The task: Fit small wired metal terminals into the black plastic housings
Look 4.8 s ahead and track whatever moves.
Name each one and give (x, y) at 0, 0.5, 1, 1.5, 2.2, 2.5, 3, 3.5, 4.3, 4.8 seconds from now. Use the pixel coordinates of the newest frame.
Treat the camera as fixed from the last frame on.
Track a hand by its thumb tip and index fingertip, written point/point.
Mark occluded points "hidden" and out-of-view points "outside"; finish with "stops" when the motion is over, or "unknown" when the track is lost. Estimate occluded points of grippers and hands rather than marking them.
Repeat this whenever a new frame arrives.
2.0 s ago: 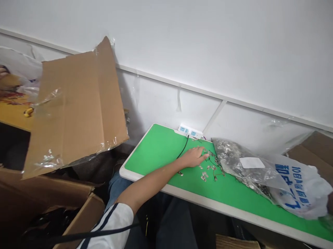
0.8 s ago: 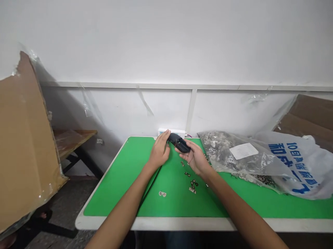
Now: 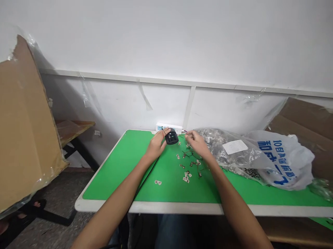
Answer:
small wired metal terminal: hidden hidden hidden (192, 146) (191, 145) (189, 144) (183, 140) (182, 132) (178, 137) (178, 137)
left hand: (166, 139)/(171, 129) (168, 140)/(173, 131) (168, 140)/(173, 131) (169, 141)/(174, 132) (170, 141)/(174, 132) (171, 142)/(175, 133) (171, 142)/(175, 134) (173, 139)/(173, 138) (177, 138)/(177, 138) (176, 137)/(176, 141)
right hand: (185, 136)/(185, 137) (184, 158)/(182, 154) (199, 147)/(194, 147) (193, 149)/(192, 148) (192, 145)/(192, 147) (188, 143)/(189, 144) (182, 138)/(183, 140) (184, 133)/(187, 134) (178, 136)/(180, 136) (179, 137)/(178, 136)

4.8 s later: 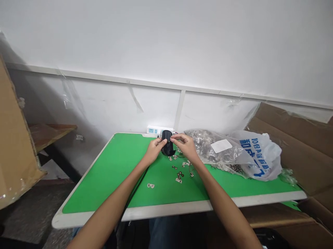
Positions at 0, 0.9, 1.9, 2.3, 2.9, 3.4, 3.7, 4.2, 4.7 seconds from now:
black plastic housing: (168, 142) (168, 143) (166, 144) (164, 143) (156, 137) stops
left hand: (168, 140)/(168, 143) (167, 141)/(169, 143) (167, 138)/(167, 141) (158, 133)/(164, 139) (149, 129)/(158, 132) (149, 129)/(159, 132) (149, 129)/(158, 132) (150, 132)/(159, 132) (150, 132)/(159, 131)
right hand: (171, 139)/(171, 138) (171, 144)/(169, 143) (169, 142)/(170, 142) (169, 143)/(168, 142) (171, 153)/(169, 154) (171, 151)/(169, 150) (174, 145)/(172, 146) (181, 156)/(180, 154) (180, 147)/(179, 149)

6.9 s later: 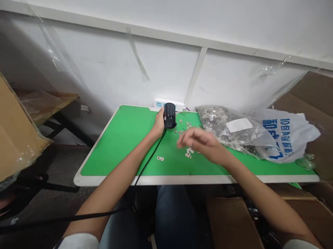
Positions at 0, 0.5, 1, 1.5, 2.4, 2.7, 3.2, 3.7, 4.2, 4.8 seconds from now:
black plastic housing: (170, 116) (171, 119) (174, 120) (175, 122) (176, 122) (177, 121) (177, 121) (180, 121) (180, 121) (177, 117)
small wired metal terminal: (178, 141) (179, 115) (179, 121) (179, 121) (179, 121) (179, 121) (181, 119) stops
left hand: (162, 103)/(172, 110) (167, 106)/(171, 113) (173, 110)/(175, 115) (176, 114)/(176, 118) (174, 120)/(177, 120) (176, 122)/(180, 119) (179, 116)/(180, 116) (181, 122)/(181, 118) (180, 126)/(181, 118) (182, 125)/(178, 111)
right hand: (185, 136)/(183, 139) (180, 115)/(177, 116) (179, 122)/(177, 123) (181, 122)/(179, 122) (180, 123)/(178, 123) (181, 123)/(177, 123) (181, 119)/(181, 121) (184, 118)/(183, 120) (185, 120)/(182, 121) (184, 116)/(184, 120)

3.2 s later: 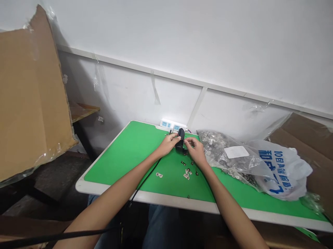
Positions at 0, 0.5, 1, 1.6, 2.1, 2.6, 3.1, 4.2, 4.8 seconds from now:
left hand: (183, 138)/(184, 137) (184, 143)/(184, 139) (184, 146)/(184, 140) stops

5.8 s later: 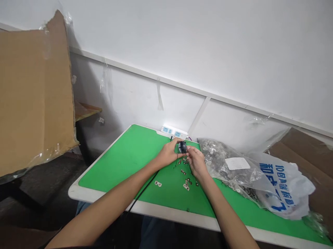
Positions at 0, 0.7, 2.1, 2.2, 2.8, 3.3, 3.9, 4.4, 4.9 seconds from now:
left hand: (187, 154)/(184, 141) (185, 155)/(184, 142) (186, 157)/(188, 143) (186, 157)/(189, 143) (186, 160)/(188, 147) (186, 162)/(188, 147) (186, 160)/(187, 146) (187, 156)/(187, 143) (188, 154)/(190, 143)

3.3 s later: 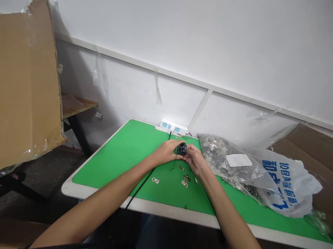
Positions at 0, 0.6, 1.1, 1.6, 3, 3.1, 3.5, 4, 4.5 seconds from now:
black plastic housing: (182, 149) (182, 148) (184, 146) (185, 145) (184, 142) (181, 139) (184, 140) (174, 133) (171, 131)
left hand: (185, 159)/(187, 143) (184, 156)/(186, 142) (186, 152)/(186, 139) (187, 151)/(188, 139) (186, 146)/(186, 132) (185, 144)/(184, 132) (185, 145)/(184, 138) (171, 124)/(171, 132) (167, 122)/(169, 130)
right hand: (183, 146)/(186, 149) (183, 146)/(185, 149) (187, 141)/(190, 140) (186, 140)/(187, 138) (194, 137)/(184, 139) (197, 138)/(187, 138) (191, 139)/(186, 141) (187, 146)/(186, 147) (186, 155)/(185, 155)

